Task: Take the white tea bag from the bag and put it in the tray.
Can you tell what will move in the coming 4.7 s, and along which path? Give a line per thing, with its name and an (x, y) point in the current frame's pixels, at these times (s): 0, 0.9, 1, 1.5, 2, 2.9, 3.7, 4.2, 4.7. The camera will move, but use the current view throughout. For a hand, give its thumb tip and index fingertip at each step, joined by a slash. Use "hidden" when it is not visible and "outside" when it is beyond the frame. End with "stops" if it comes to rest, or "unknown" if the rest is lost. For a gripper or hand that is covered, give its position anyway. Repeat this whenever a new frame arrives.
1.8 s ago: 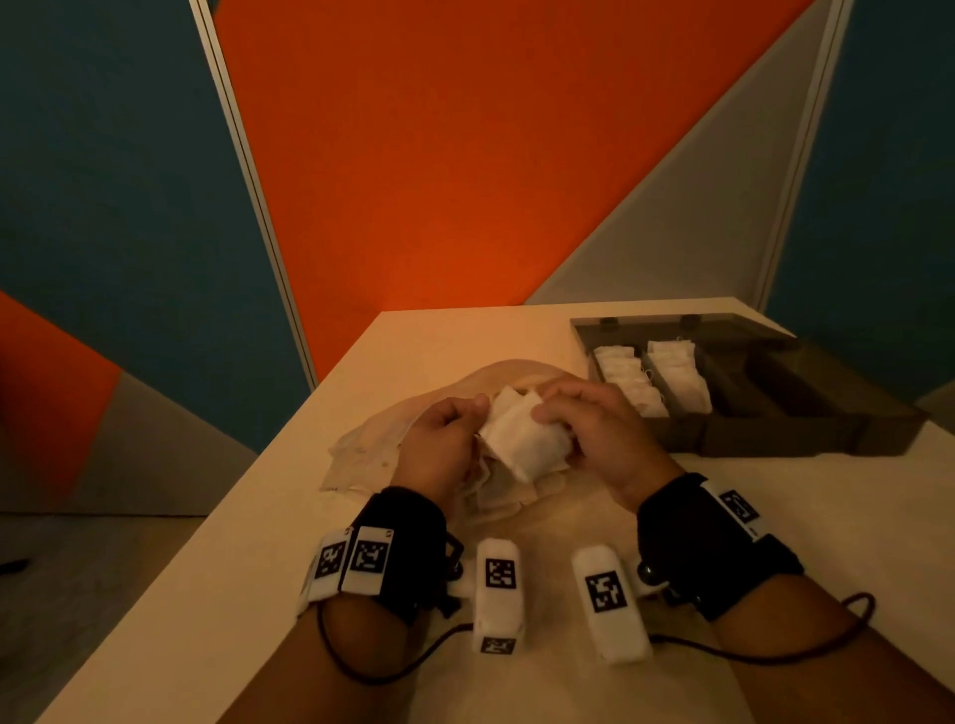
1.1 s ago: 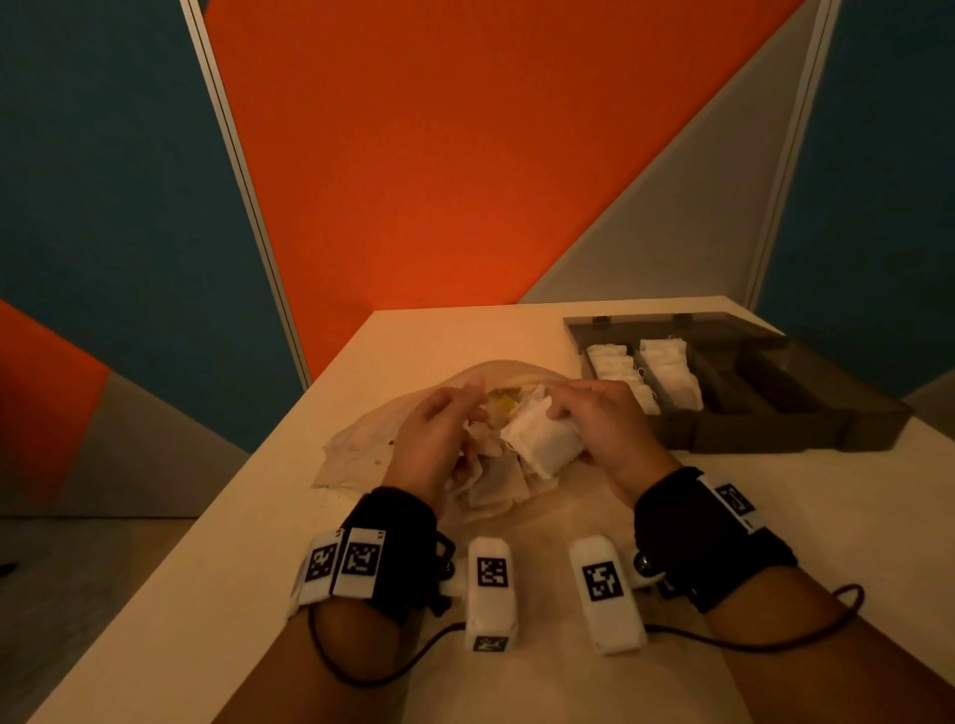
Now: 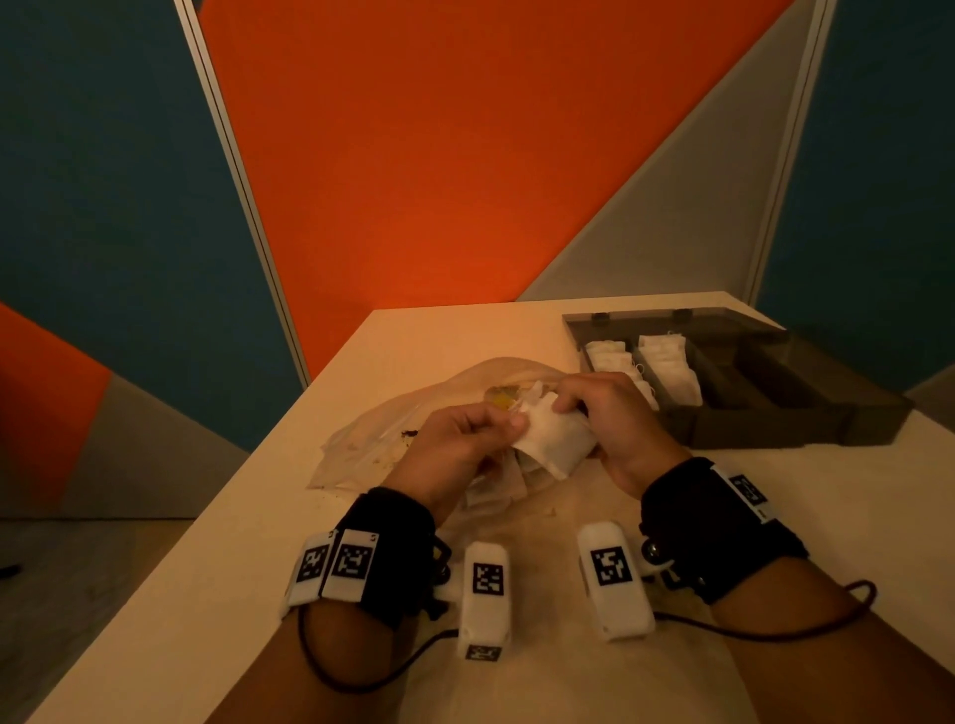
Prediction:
white tea bag: (554, 436) (543, 431) (543, 433) (538, 440) (676, 279) hidden hidden hidden hidden
left hand: (531, 418)/(524, 438) (505, 409)/(518, 434) (506, 408)/(516, 436) (514, 424)/(516, 437) (486, 404)/(498, 407) (461, 392)/(473, 395) (449, 400)/(454, 401) (470, 437)/(474, 413) (462, 396)/(473, 404)
right hand: (553, 401)/(544, 403) (548, 398)/(540, 400) (545, 401)/(539, 401) (526, 413)/(520, 397) (685, 271)/(682, 267) (662, 369)/(677, 358) (523, 445)/(523, 440) (553, 431)/(522, 410) (533, 402)/(536, 415)

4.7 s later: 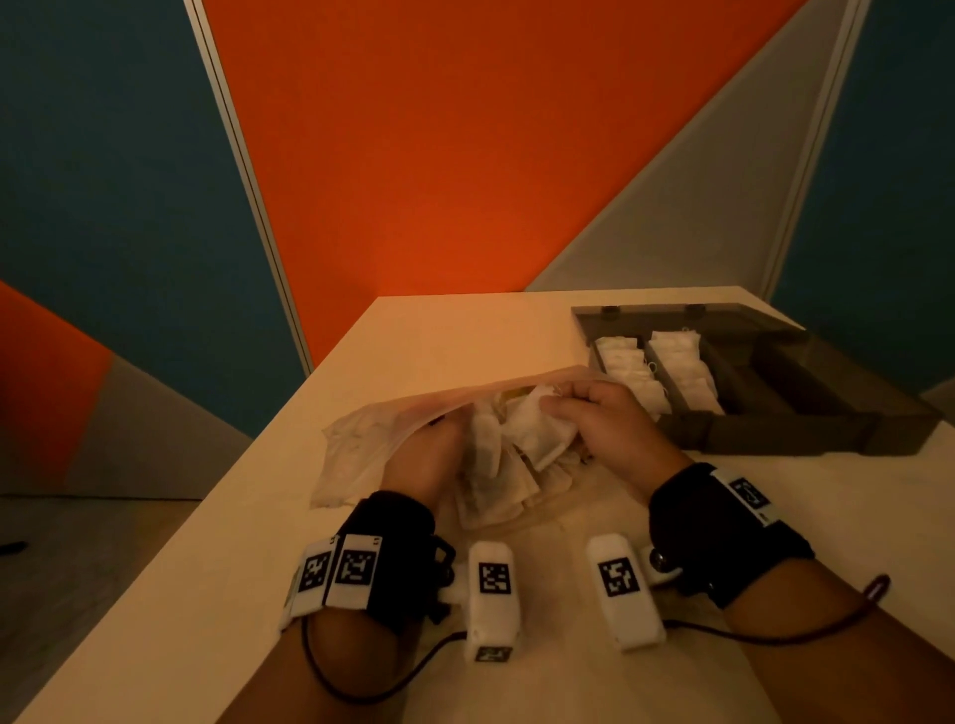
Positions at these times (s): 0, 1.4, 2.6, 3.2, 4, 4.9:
white tea bag: (539, 427) (533, 406) (671, 316) (532, 308) (543, 426) (594, 304)
white tea bag: (483, 443) hidden (481, 440) (495, 412) (499, 413) hidden
left hand: (468, 394)/(479, 403) (485, 378)/(505, 397) (468, 418)/(468, 426) (477, 403)/(487, 425) (481, 391)/(506, 415) (585, 285)/(593, 280)
right hand: (542, 401)/(543, 414) (544, 376)/(534, 388) (687, 301)/(674, 292) (537, 284)/(533, 294) (523, 410)/(522, 421) (599, 229)/(592, 247)

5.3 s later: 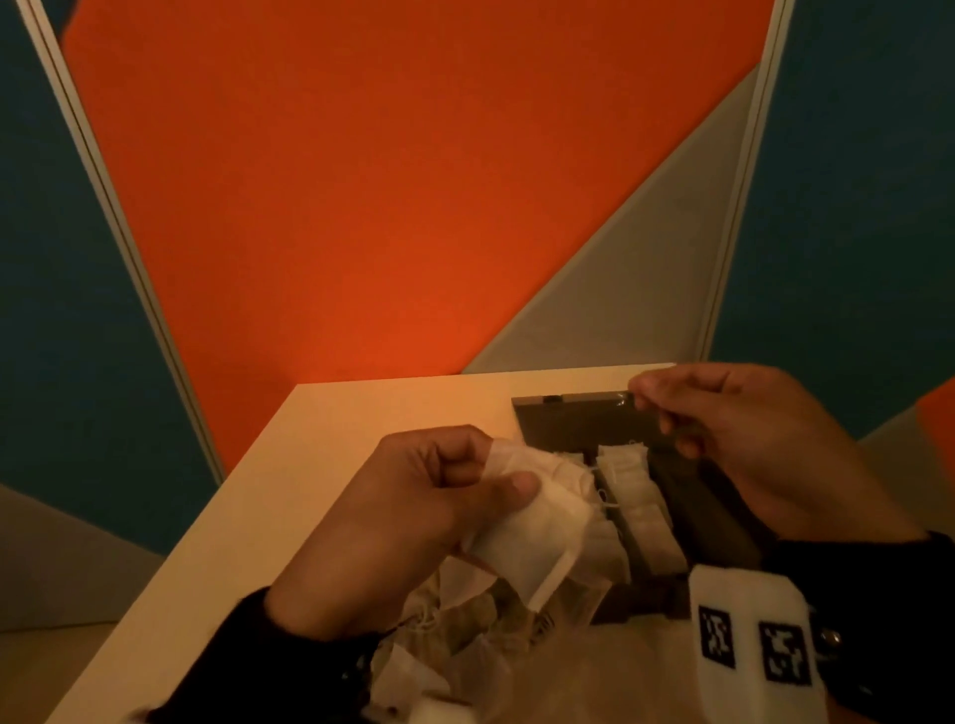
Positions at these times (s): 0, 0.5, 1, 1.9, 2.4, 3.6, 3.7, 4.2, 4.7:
white tea bag: (534, 522) (483, 505) (515, 496) (529, 484) (536, 488) (658, 541) (660, 537) hidden hidden
left hand: (532, 487)/(526, 496) (484, 465)/(489, 471) (519, 473)/(511, 487) (511, 433)/(532, 482) (532, 473)/(512, 489) (441, 431)/(446, 452) (442, 426)/(444, 457) (478, 623)/(493, 647) (410, 701)/(403, 665)
right hand: (644, 382)/(626, 399) (560, 447)/(566, 478) (626, 424)/(618, 441) (545, 482)/(568, 446) (553, 473)/(542, 455) (653, 556)/(659, 537) (650, 540)/(652, 516) outside outside

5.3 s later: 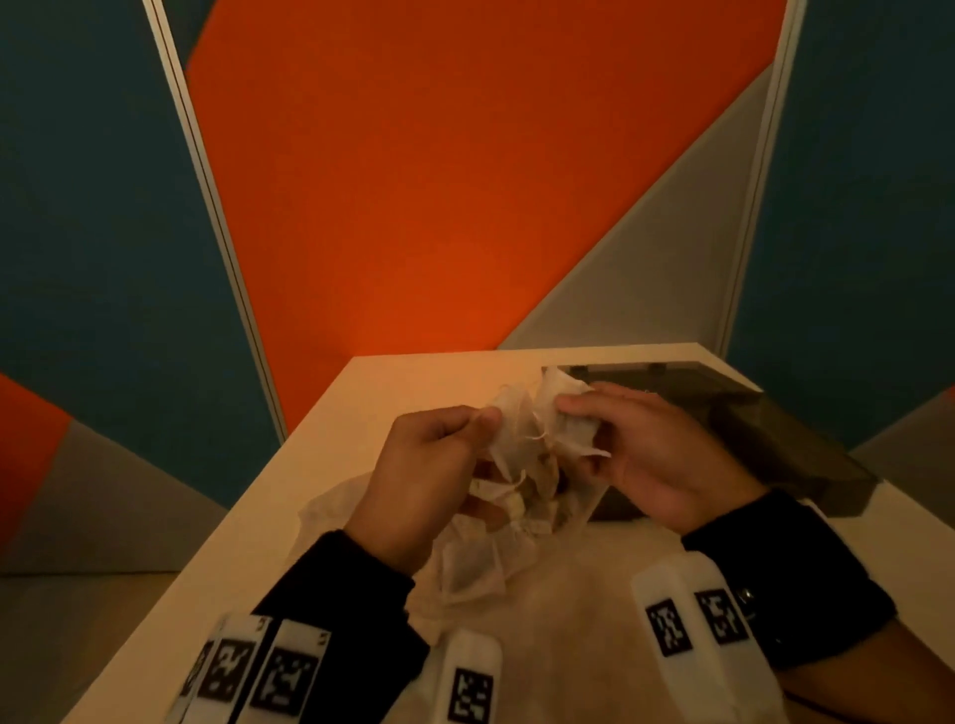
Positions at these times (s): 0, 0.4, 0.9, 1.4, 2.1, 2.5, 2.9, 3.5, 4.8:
white tea bag: (569, 415) (599, 292) (562, 318) (586, 333) (599, 337) (603, 331) (602, 325) (602, 356) (624, 614)
white tea bag: (513, 431) (537, 296) (529, 310) (552, 322) hidden hidden hidden (577, 406) (530, 561)
left hand: (502, 407)/(528, 438) (520, 279)/(549, 305) (512, 268)/(522, 271) (545, 337)/(532, 348) (542, 321)/(531, 343) (481, 327)/(472, 333) (571, 352)/(589, 371) (560, 346)/(572, 370) (540, 540)/(546, 540)
right hand: (558, 401)/(545, 392) (603, 277)/(577, 283) (561, 314)/(549, 324) (571, 346)/(573, 344) (605, 338)/(589, 346) (595, 329)/(593, 344) (611, 322)/(596, 336) (597, 360)/(607, 356) (617, 614)/(635, 604)

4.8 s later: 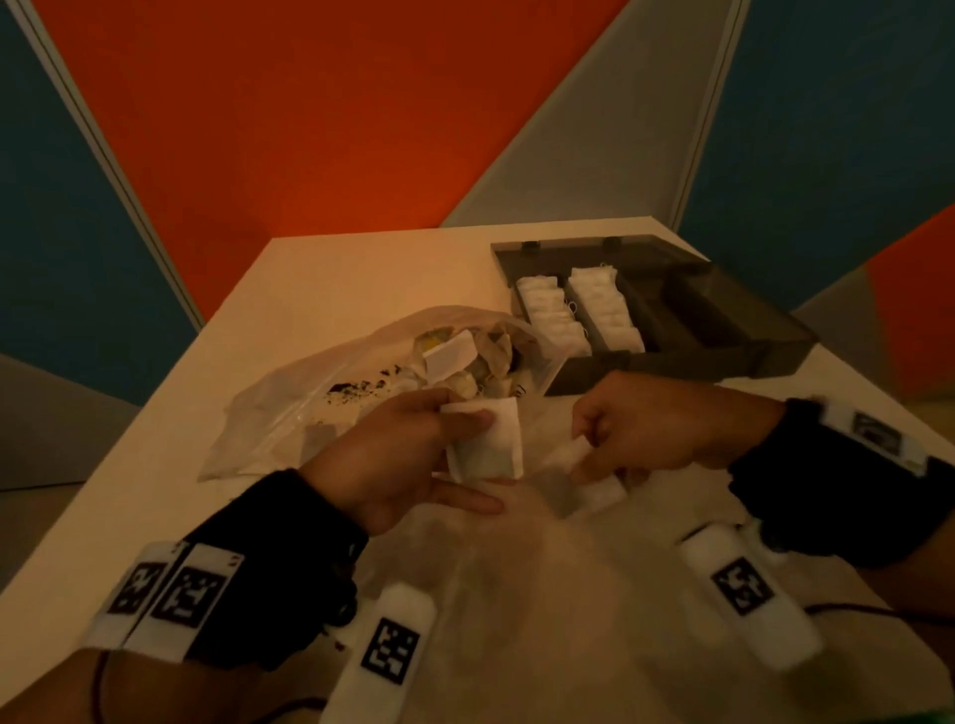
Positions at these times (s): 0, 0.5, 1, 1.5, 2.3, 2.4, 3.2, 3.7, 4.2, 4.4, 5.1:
white tea bag: (579, 479) (543, 412) (539, 423) (512, 415) (503, 414) (503, 419) (504, 407) (551, 422) (536, 441) (541, 461) (533, 441)
white tea bag: (485, 439) hidden hidden hidden hidden hidden hidden (488, 397) hidden hidden hidden
left hand: (495, 417)/(501, 417) (492, 370)/(540, 371) (540, 423)/(558, 395) (511, 418)/(525, 388) (503, 410)/(512, 380) (505, 418)/(515, 386) (469, 365)/(507, 367) (467, 369)/(498, 369) (553, 391)/(564, 416) (539, 447)/(559, 442) (538, 422)/(555, 414)
right hand: (572, 480)/(589, 469) (545, 409)/(546, 406) (539, 389)/(536, 392) (576, 388)/(573, 395) (581, 404)/(578, 414) (597, 405)/(596, 415) (548, 398)/(551, 406) (564, 416)/(575, 418) (531, 420)/(531, 411) (551, 412)/(556, 411) (534, 422)/(516, 400)

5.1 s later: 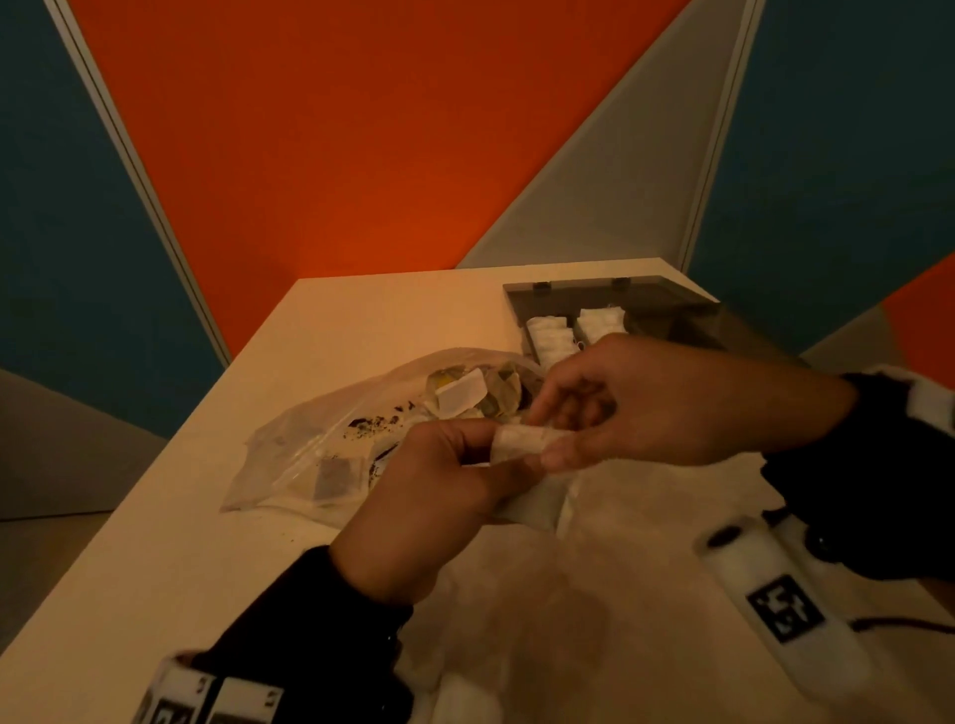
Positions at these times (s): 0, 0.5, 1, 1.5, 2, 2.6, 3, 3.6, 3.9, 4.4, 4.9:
white tea bag: (536, 478) (609, 335) (648, 368) hidden hidden hidden hidden hidden hidden hidden hidden
white tea bag: hidden hidden hidden hidden hidden hidden hidden (468, 402) (538, 295) (570, 261) (557, 284)
white tea bag: hidden hidden hidden hidden hidden hidden (414, 477) (434, 471) (456, 387) (506, 236) (502, 274)
left hand: (541, 459)/(558, 451) (517, 454)/(530, 461) (464, 436)/(483, 444) (424, 440)/(460, 395) (484, 422)/(470, 378) (406, 433)/(401, 460) (405, 449)/(393, 471) (424, 455)/(401, 477) (457, 351)/(451, 383) (501, 200)/(523, 245) (516, 228)/(505, 272)
right hand: (536, 459)/(520, 438) (620, 326)/(624, 327) (650, 356)/(657, 359) (631, 376)/(638, 373) (498, 421)/(517, 427) (458, 463)/(461, 451) (465, 466)/(467, 447) (469, 396)/(453, 381) (542, 290)/(497, 290) (556, 246)/(541, 219) (533, 253)/(524, 250)

